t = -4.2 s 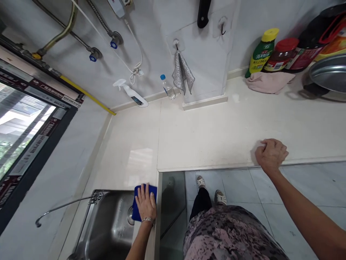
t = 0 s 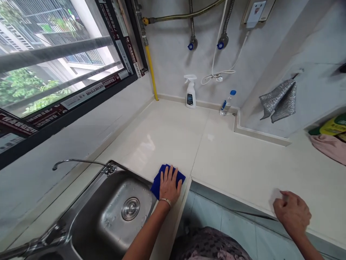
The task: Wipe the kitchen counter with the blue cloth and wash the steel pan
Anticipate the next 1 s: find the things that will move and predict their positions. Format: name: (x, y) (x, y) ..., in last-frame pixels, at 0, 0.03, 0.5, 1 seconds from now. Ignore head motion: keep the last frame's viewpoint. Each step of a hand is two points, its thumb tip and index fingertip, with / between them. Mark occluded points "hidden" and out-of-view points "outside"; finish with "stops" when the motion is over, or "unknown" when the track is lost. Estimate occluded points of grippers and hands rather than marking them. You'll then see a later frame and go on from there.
blue cloth: (168, 181) (168, 179) (169, 164) (156, 172)
left hand: (179, 181)/(177, 169) (180, 179)/(178, 167) (180, 160)/(176, 151) (167, 169)/(166, 159)

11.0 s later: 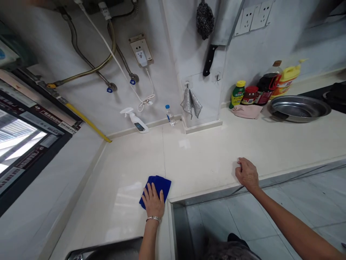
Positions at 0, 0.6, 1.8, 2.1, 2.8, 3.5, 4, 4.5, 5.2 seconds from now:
blue cloth: (156, 192) (155, 184) (152, 168) (155, 159) (175, 139) (188, 144) (204, 159) (203, 146) (215, 131)
left hand: (159, 190)/(151, 183) (162, 174)/(154, 169) (158, 160)/(152, 157) (161, 153)/(156, 148) (181, 135)/(178, 130) (195, 141)/(193, 135) (215, 160)/(211, 149) (211, 147)/(212, 138) (223, 127)/(221, 122)

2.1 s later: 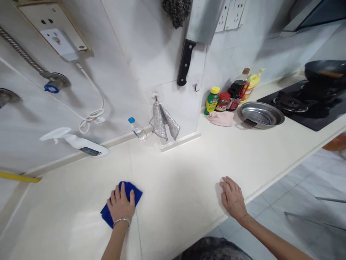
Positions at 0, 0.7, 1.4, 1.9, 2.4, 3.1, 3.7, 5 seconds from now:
blue cloth: (122, 204) (149, 163) (167, 168) (188, 189) (185, 169) (196, 146) (196, 145) (169, 161)
left hand: (131, 191)/(122, 184) (157, 157)/(152, 150) (175, 164)/(171, 155) (201, 190)/(195, 174) (194, 170)/(194, 158) (204, 142)/(200, 136) (202, 144)/(202, 137) (174, 158)/(176, 150)

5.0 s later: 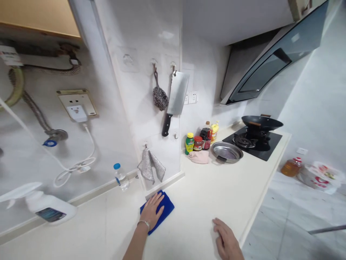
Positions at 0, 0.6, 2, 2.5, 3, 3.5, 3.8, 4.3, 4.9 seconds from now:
blue cloth: (157, 211) (151, 230) (164, 225) (159, 199) (159, 200) (162, 195) (175, 186) (183, 182) (184, 180)
left hand: (162, 206)/(164, 196) (157, 221)/(152, 210) unknown
right hand: (220, 237)/(214, 230) (220, 238)/(214, 229) (166, 212)/(167, 211) (167, 187)/(168, 185) (152, 204)/(147, 194) (158, 200)/(152, 192) (173, 193)/(165, 183) (182, 186)/(177, 174) (179, 182)/(181, 169)

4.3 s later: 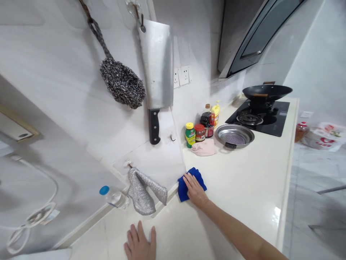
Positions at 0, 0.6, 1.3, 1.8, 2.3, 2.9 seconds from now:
blue cloth: (191, 184) (192, 181) (193, 186) (206, 215) (204, 205) (197, 185)
right hand: (191, 189)/(183, 177) (187, 184)/(186, 169) (194, 183)/(192, 176) (201, 203)/(194, 197) (196, 213)/(196, 197) (193, 192)/(191, 178)

